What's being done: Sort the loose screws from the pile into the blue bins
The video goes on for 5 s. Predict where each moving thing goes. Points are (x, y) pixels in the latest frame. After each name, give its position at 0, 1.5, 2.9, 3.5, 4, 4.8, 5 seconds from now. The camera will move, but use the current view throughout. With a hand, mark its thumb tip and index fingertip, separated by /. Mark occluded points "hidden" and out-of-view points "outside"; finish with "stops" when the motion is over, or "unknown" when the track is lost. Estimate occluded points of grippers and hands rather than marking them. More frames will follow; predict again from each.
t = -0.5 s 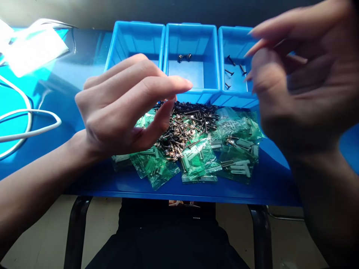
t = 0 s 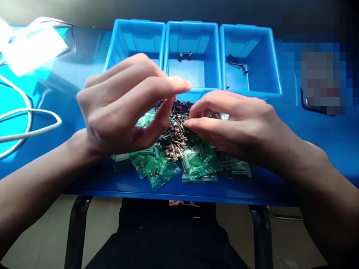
long black screw: hidden (192, 116) (184, 110) (192, 104) (208, 89) (230, 69) (230, 69)
left hand: (162, 107)/(186, 83) (168, 108)/(189, 92) (171, 125)/(183, 103) (172, 124)/(184, 99) (164, 101)/(178, 81) (164, 94)/(177, 80) (163, 93)/(175, 81)
right hand: (198, 129)/(193, 127) (209, 121)/(202, 125) (201, 116)/(204, 109) (215, 103)/(211, 103) unknown

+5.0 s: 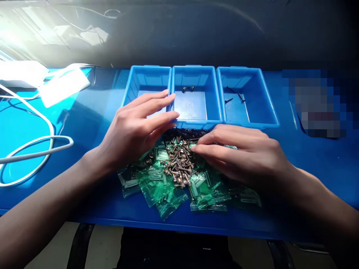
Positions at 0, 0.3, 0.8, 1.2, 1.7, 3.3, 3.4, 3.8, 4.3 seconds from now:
long black screw: hidden (201, 135) (195, 140) (196, 147) (198, 145) hidden (239, 115) stops
left hand: (170, 125)/(181, 116) (191, 146)/(198, 129) (189, 145)/(193, 135) (189, 152)/(194, 145) (183, 154)/(194, 140) (180, 142)/(184, 138) (179, 142)/(184, 138) (178, 140)/(184, 139) (177, 142)/(185, 141)
right hand: (204, 154)/(196, 151) (215, 142)/(205, 141) (209, 147)/(200, 150) (206, 151)/(197, 150) (214, 147)/(207, 150) unknown

